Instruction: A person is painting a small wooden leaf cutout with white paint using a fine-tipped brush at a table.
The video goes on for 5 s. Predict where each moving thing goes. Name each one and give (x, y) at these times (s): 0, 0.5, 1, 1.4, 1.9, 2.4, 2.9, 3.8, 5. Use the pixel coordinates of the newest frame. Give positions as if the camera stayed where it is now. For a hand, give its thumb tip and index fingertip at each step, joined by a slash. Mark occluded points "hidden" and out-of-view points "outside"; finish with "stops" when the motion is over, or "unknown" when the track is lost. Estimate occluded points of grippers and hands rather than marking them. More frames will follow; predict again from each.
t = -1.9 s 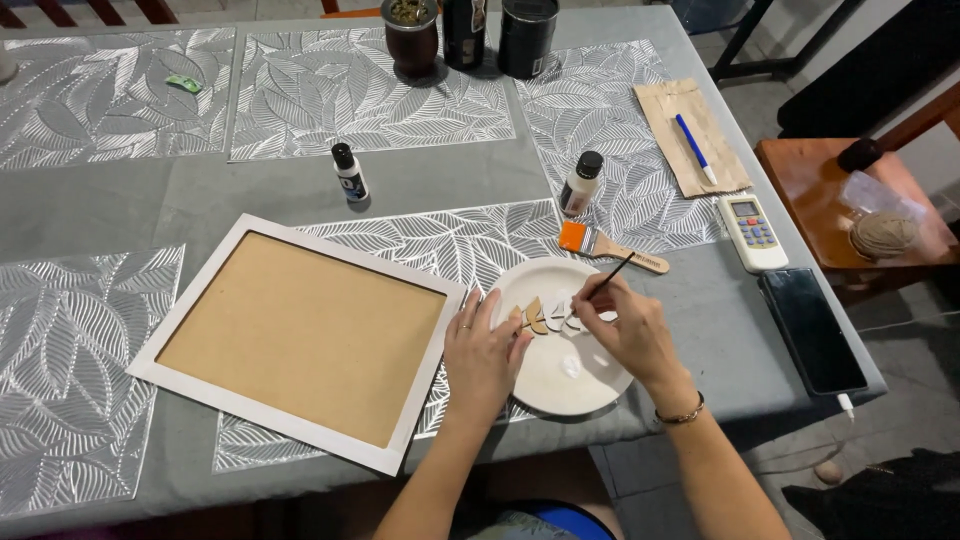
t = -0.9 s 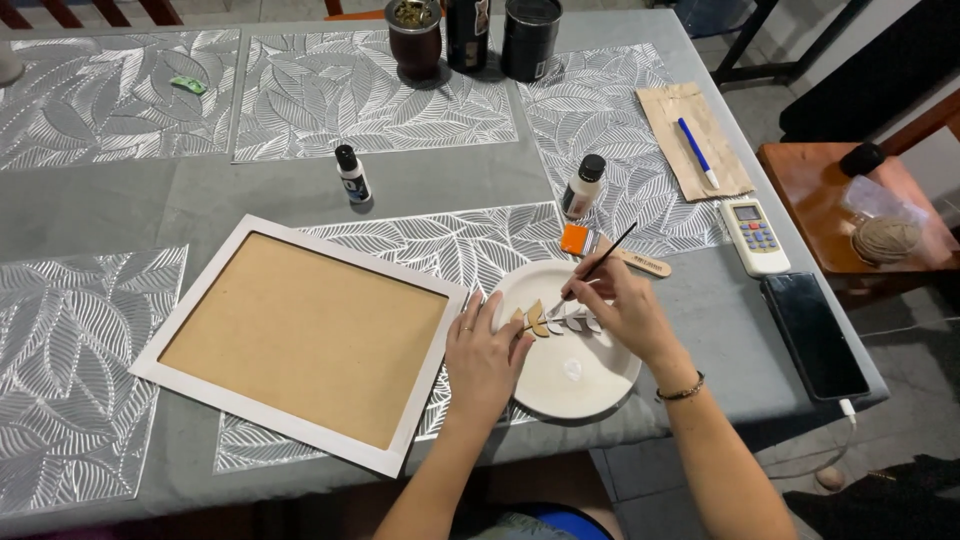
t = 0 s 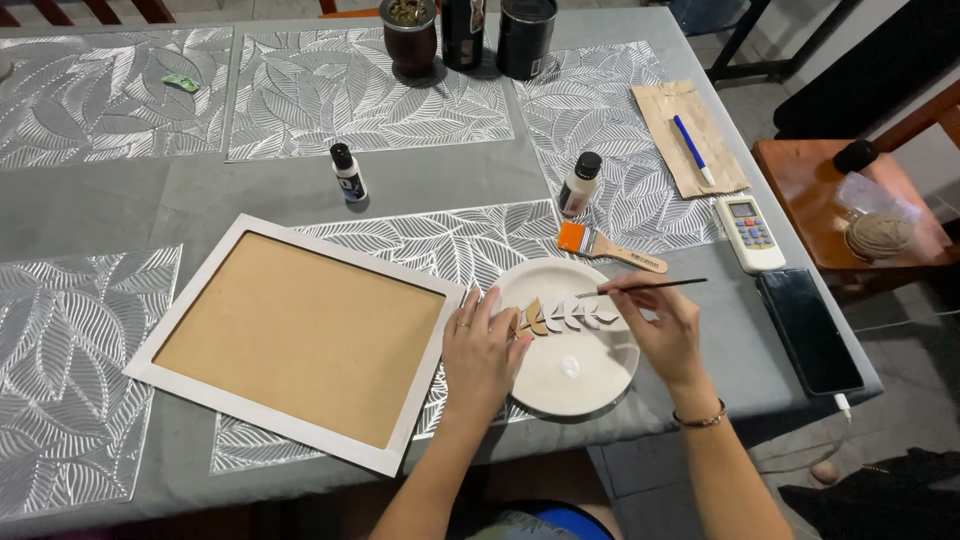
thin black paintbrush: (642, 287) (706, 331) (691, 351) (638, 373) (626, 366) (625, 370) (647, 356) (660, 336) (636, 337)
left hand: (527, 339)/(514, 319) (532, 344)/(515, 310) (539, 345)/(521, 307) (552, 353)/(532, 316) (554, 353)/(534, 317) (554, 354)/(533, 318) (549, 346)/(523, 311) (546, 344)/(519, 309) (555, 346)/(533, 311)
right hand: (610, 290)/(614, 285) (674, 313)/(669, 309) (649, 334)/(664, 337) (605, 347)/(619, 359) (595, 341)/(604, 350) (597, 346)/(606, 356) (609, 336)/(626, 350) (628, 324)/(644, 337) (603, 321)/(620, 333)

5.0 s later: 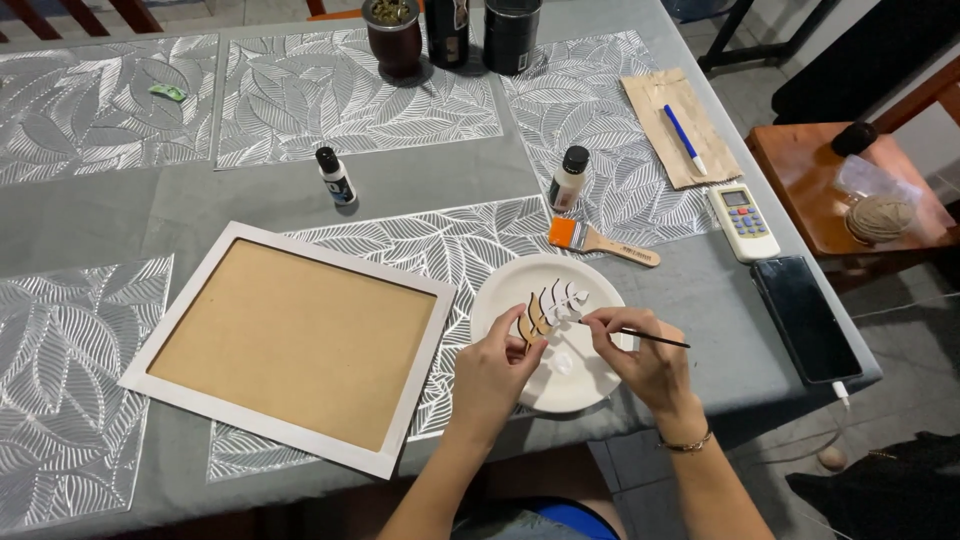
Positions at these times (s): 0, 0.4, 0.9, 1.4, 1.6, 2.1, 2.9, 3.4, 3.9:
thin black paintbrush: (624, 330) (618, 330) (620, 330) (620, 328) (614, 333) (616, 328) (648, 311) (617, 311) (607, 323)
right hand: (591, 316)/(607, 326) (583, 321)/(597, 333) (586, 321)/(599, 334) (588, 321)/(604, 333) (584, 323)/(595, 338) (586, 320)/(600, 332) (610, 303)/(632, 308) (587, 305)/(603, 314) (585, 316)/(591, 331)

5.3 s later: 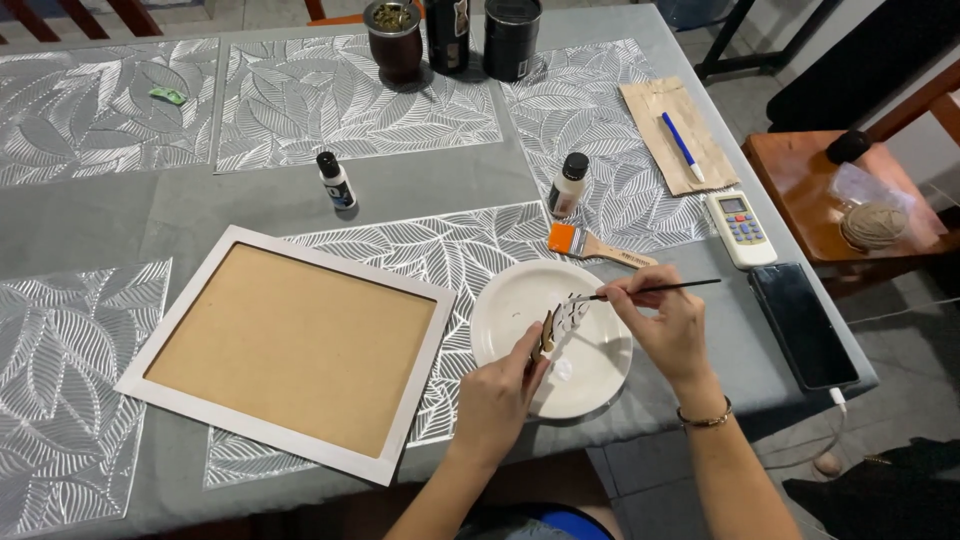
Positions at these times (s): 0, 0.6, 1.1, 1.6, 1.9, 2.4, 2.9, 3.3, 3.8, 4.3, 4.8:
thin black paintbrush: (646, 289) (644, 288) (651, 286) (653, 291) (635, 327) (625, 328) (619, 330) (613, 344) (619, 341) (638, 310) (684, 318)
left hand: (548, 365)/(535, 326) (546, 364)/(536, 326) (547, 363)/(537, 325) (548, 363)/(537, 326) (548, 363)/(539, 326) (551, 363)/(540, 325) (550, 361)/(538, 323) (550, 360)/(538, 323) (552, 361)/(539, 323) (548, 362)/(537, 323) (520, 341)/(506, 303)
right hand: (611, 293)/(630, 290) (611, 292)/(624, 292) (615, 292)/(631, 287) (617, 293)/(633, 289) (601, 331)/(610, 323) (593, 330)/(603, 325) (592, 328)/(598, 328) (587, 340)/(594, 343) (593, 342)/(591, 334) (605, 311)/(619, 307) (646, 304)/(669, 308)

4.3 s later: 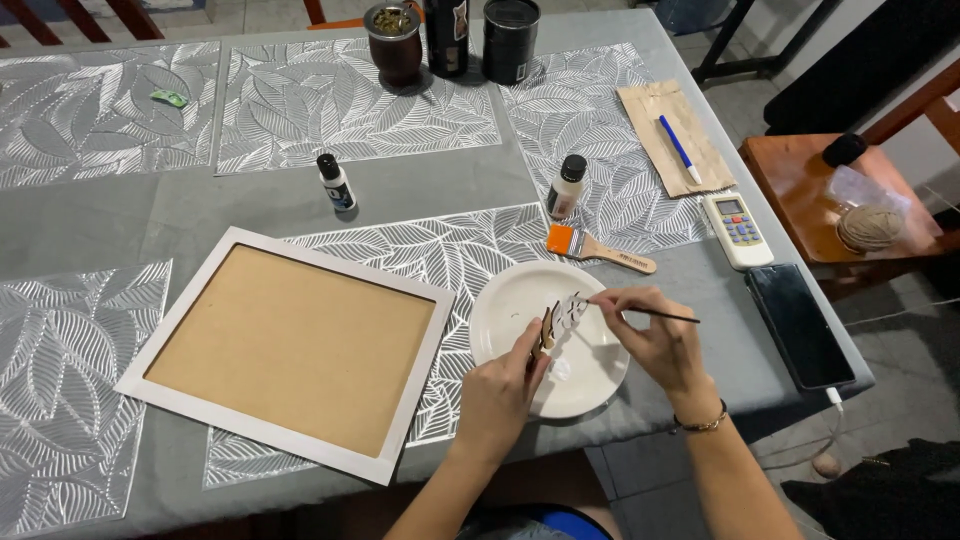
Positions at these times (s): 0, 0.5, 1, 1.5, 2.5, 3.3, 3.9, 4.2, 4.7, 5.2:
thin black paintbrush: (636, 309) (681, 317) (692, 361) (675, 344) (688, 336) (669, 299) (664, 306) (648, 309) (654, 298) (677, 331)
left hand: (547, 361)/(536, 323) (520, 341)/(505, 303) (524, 344)/(522, 330) (523, 343)/(521, 331) (526, 347)/(524, 334) (527, 349)/(523, 335) stops
right hand: (603, 310)/(617, 306) (644, 304)/(666, 308) (651, 337)/(677, 354) (631, 327)/(663, 340) (646, 316)/(675, 329) (631, 291)/(663, 294) (624, 300)/(653, 306) (607, 309)/(642, 306) (620, 295)/(654, 297) (636, 319)/(670, 327)

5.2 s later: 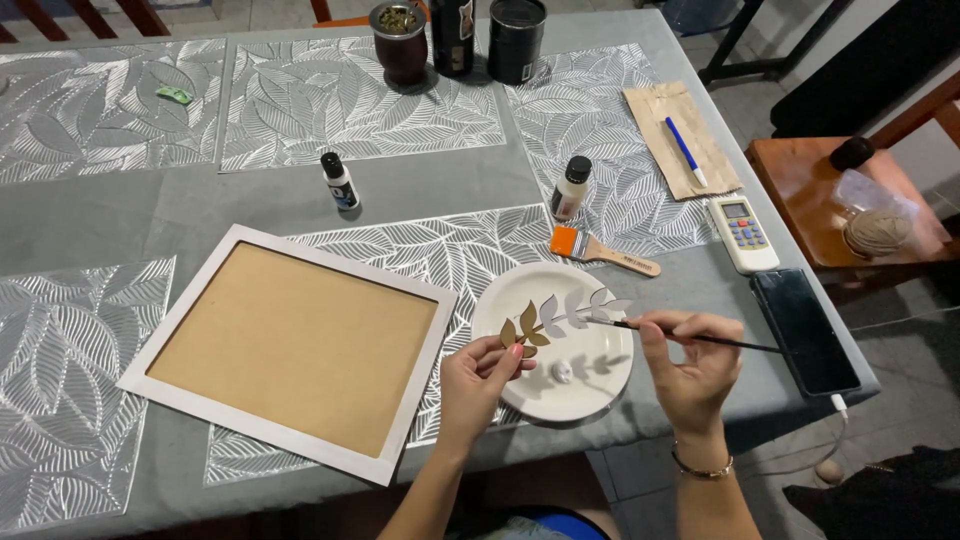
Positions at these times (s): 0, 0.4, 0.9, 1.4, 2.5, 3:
thin black paintbrush: (681, 333) (674, 354) (682, 362) (638, 370) (619, 387) (615, 383)
right hand: (640, 320)/(675, 329) (630, 334)/(661, 348) (658, 350)/(689, 357) (618, 356)/(642, 373) (594, 351)/(611, 372) (593, 353)/(605, 370)

